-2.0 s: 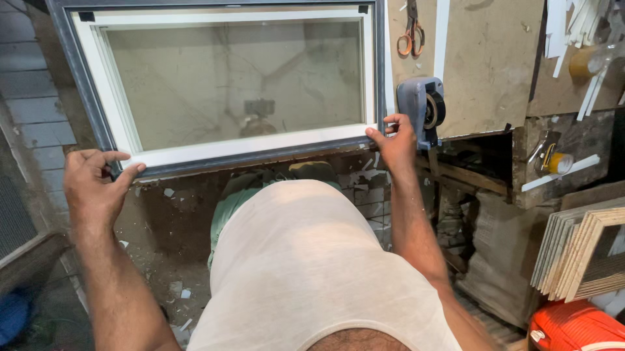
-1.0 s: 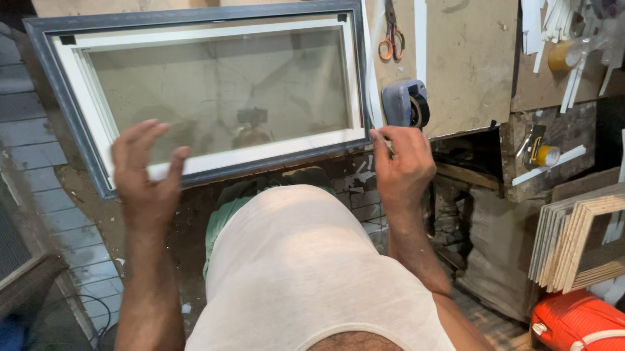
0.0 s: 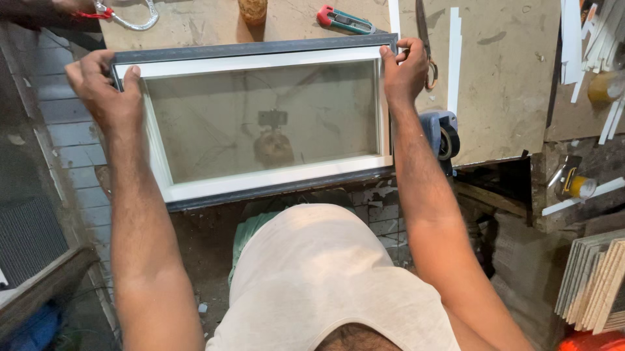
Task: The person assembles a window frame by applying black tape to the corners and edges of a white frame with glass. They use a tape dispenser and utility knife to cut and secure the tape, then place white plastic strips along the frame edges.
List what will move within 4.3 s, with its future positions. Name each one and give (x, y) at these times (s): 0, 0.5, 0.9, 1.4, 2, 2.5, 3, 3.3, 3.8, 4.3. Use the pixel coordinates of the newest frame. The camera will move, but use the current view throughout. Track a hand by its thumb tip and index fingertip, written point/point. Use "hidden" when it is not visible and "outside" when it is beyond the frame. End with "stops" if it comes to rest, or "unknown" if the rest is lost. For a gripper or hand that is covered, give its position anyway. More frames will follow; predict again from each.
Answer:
short white plastic strip: (454, 61) (454, 61) (454, 61) (455, 64) (485, 96) (395, 128) (384, 106) stops
left hand: (131, 65)/(111, 49) (115, 50)/(85, 35) (108, 145)/(97, 139) (116, 189)/(108, 185) (349, 143)/(345, 129) (412, 142)/(408, 134) (383, 113)/(376, 98) (384, 133)/(387, 109) stops
right hand: (382, 43)/(399, 40) (396, 31)/(400, 44) (448, 111)/(461, 111) (449, 110)/(456, 116) (484, 124)/(485, 114) (434, 160)/(412, 165) (388, 149)/(393, 133) (390, 144)/(401, 136) (464, 164)/(469, 162) (453, 169)/(449, 170)

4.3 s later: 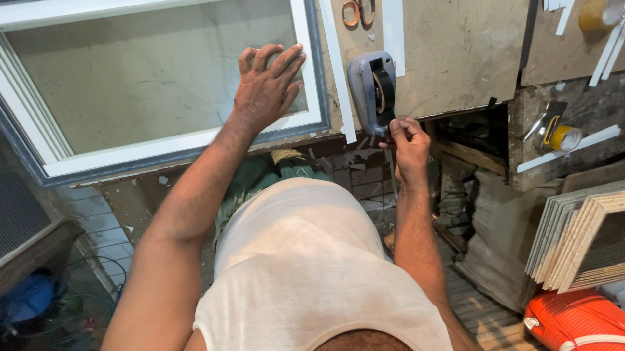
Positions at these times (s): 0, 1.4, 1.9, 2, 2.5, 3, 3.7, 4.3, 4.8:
piece of black tape: (390, 132) (314, 122) stops
piece of black tape: hidden hidden hidden hidden hidden hidden (391, 129) (341, 118) (301, 30)
left hand: (300, 83)/(300, 55) (296, 115)/(298, 58) (296, 117)/(298, 59) (296, 116)/(299, 59) (296, 118)/(299, 60) (295, 119)/(299, 59) (295, 117)/(300, 59) (331, 122)/(331, 91) (292, 38)/(294, 37)
right hand: (392, 124)/(390, 126) (315, 118)/(326, 107) (309, 116)/(327, 114) (306, 117)/(325, 109) (373, 124)/(393, 122) (386, 120)/(387, 122) (387, 132)/(395, 131) (330, 130)/(342, 111) (294, 43)/(315, 13)

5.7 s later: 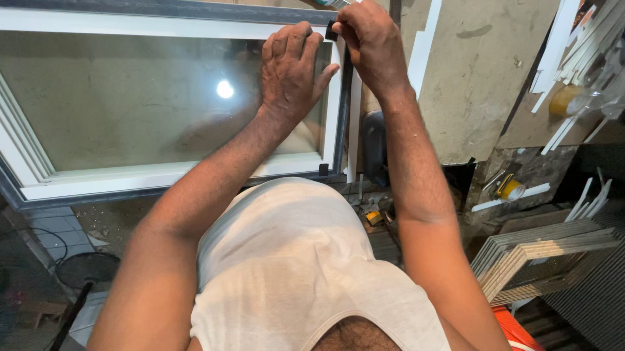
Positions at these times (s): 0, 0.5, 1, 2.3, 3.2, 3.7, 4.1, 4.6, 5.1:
short white plastic strip: (421, 59) (421, 59) (421, 59) (421, 59) (421, 59) (416, 64) (419, 98) (292, 115) (239, 150)
left hand: (335, 68)/(317, 38) (332, 67)/(326, 33) (329, 68)/(328, 33) (332, 68)/(333, 37) (331, 71)/(334, 38) (331, 70)/(335, 39) (360, 114)/(357, 75) (303, 139)/(313, 149) (255, 172)/(260, 161)
right hand: (334, 24)/(342, 25) (351, 24)/(379, 18) (394, 76)/(408, 67) (291, 308)/(332, 303) (404, 109)/(414, 118) (420, 112)/(422, 116) (420, 155)/(418, 161) (392, 179)/(396, 175) (393, 189)/(387, 188)

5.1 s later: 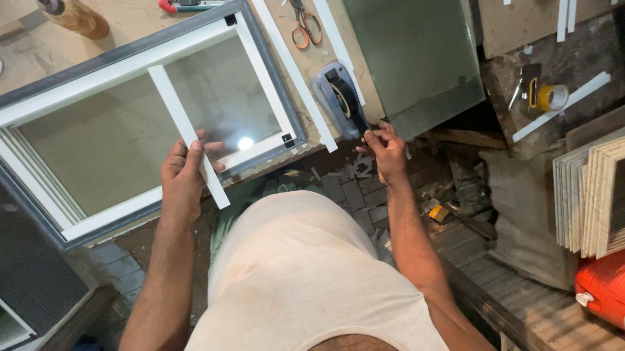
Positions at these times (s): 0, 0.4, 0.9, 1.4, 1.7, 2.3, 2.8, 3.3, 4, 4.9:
short white plastic strip: (188, 137) (145, 148) (66, 170) (6, 179) (11, 178) (25, 182) stops
piece of black tape: (363, 129) (363, 130) (309, 182) (208, 232) (180, 245) (90, 242) (78, 234) stops
left hand: (196, 143)/(205, 137) (148, 155)/(161, 146) (72, 182)/(60, 170) (29, 197)/outside (41, 205)/(16, 186) (55, 217)/(18, 189) (64, 229)/(23, 187) (69, 227)/(25, 185) (70, 234)/(28, 184) (97, 251)/(31, 240)
right hand: (368, 133)/(365, 137) (362, 134)/(367, 131) (303, 178)/(316, 180) (194, 234)/(214, 227) (164, 254)/(189, 239) (83, 246)/(90, 244) (72, 235)/(85, 221) (71, 233)/(87, 228) (104, 234)/(126, 224) (362, 121)/(362, 123)

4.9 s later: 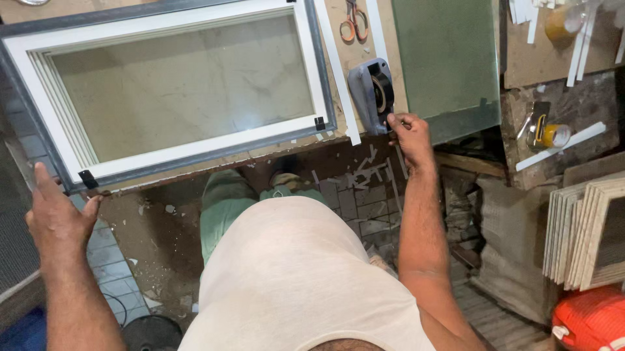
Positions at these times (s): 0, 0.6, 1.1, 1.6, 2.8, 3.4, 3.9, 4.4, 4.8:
piece of black tape: hidden (394, 127) (314, 115) (289, 11) (136, 101) (24, 68) (2, 34) (17, 34) (21, 36)
left hand: (102, 201)/(38, 174) (137, 190)/(31, 151) (201, 154)/(181, 127) (182, 160)/(172, 135) (128, 112)/(114, 89) outside/(3, 76) (54, 77)/(8, 53) (86, 79)/(21, 48) (93, 81)/(47, 60)
right hand: (391, 119)/(390, 123) (392, 131)/(396, 131) (301, 131)/(309, 107) (288, 28)/outside (133, 125)/(118, 99) (18, 86)/(21, 58) outside (9, 36)/(6, 22) outside

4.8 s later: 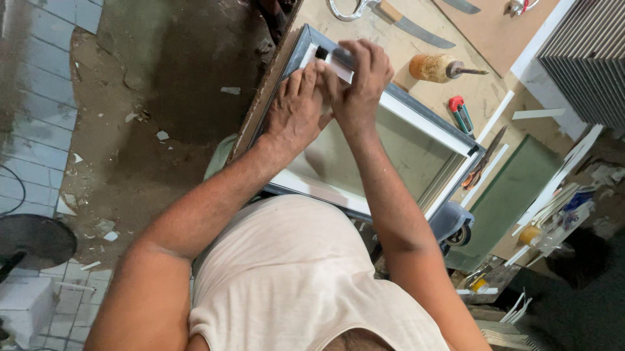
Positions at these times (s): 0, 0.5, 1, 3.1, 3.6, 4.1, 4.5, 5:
grey rectangular frame: hidden hidden hidden hidden (363, 133) (348, 135) (344, 129) (336, 123)
left hand: (331, 114)/(317, 75) (325, 103)/(322, 66) (335, 113)/(330, 70) (439, 212)/(428, 178) (277, 153)/(266, 137) (265, 186)/(238, 142) (247, 186)/(240, 162) (264, 231)/(242, 220)
right hand: (321, 63)/(346, 42) (316, 92)/(322, 52) (342, 125)/(374, 83) unknown

